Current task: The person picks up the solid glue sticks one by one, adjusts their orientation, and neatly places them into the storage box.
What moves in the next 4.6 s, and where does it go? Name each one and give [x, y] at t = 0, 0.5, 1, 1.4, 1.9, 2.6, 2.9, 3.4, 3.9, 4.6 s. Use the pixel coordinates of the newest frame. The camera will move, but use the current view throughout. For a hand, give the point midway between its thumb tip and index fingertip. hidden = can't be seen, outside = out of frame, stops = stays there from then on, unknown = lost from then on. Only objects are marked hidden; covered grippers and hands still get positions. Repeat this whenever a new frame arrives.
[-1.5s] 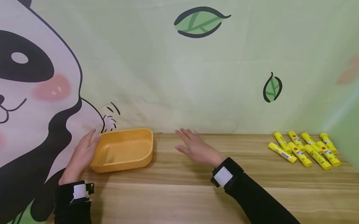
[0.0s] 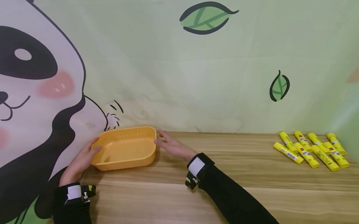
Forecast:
orange plastic storage box: [125, 148] [124, 148] [125, 148] [127, 147] [138, 143] [165, 142] [178, 143] [194, 148] [203, 154] [214, 162]
left hand: [104, 139] [102, 139] [102, 141] [104, 139] [115, 135] [140, 132] [151, 133] [164, 136] [170, 140] [177, 147]
right hand: [156, 133] [152, 135] [152, 135] [155, 135] [166, 132] [194, 132] [206, 133] [222, 138] [231, 140] [239, 144]

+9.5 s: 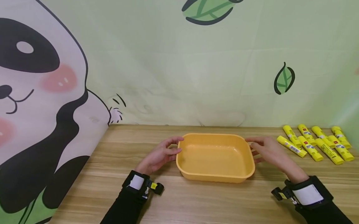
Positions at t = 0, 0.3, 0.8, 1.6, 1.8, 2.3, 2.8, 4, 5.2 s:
yellow glue stick: [292, 146] [292, 146] [292, 146] [292, 146] [292, 146] [292, 146] [290, 146] [288, 149] [283, 141]
right hand: [241, 140] [241, 140] [241, 140] [280, 130] [280, 132] [278, 135] [278, 137] [275, 143] [272, 135]

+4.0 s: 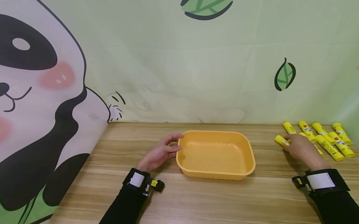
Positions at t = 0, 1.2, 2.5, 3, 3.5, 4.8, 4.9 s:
yellow glue stick: [288, 146] [283, 138] [279, 133] [278, 132] [274, 132] [258, 136] [257, 137]
right hand: [275, 140] [272, 132] [267, 127] [265, 126] [261, 126] [245, 131] [243, 133]

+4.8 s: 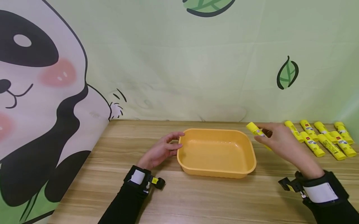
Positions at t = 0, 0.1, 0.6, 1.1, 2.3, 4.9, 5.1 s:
yellow glue stick: [260, 135] [258, 136] [250, 141] [248, 141] [243, 143] hidden [241, 159]
right hand: [246, 130] [244, 131] [238, 135] [236, 136] [227, 137] unknown

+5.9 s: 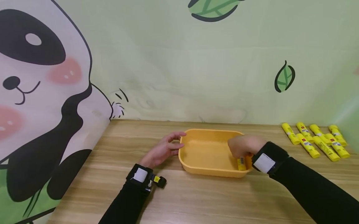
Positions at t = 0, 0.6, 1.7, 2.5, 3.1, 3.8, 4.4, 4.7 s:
right hand: [229, 151] [226, 146] [271, 119] [283, 120] [278, 124] unknown

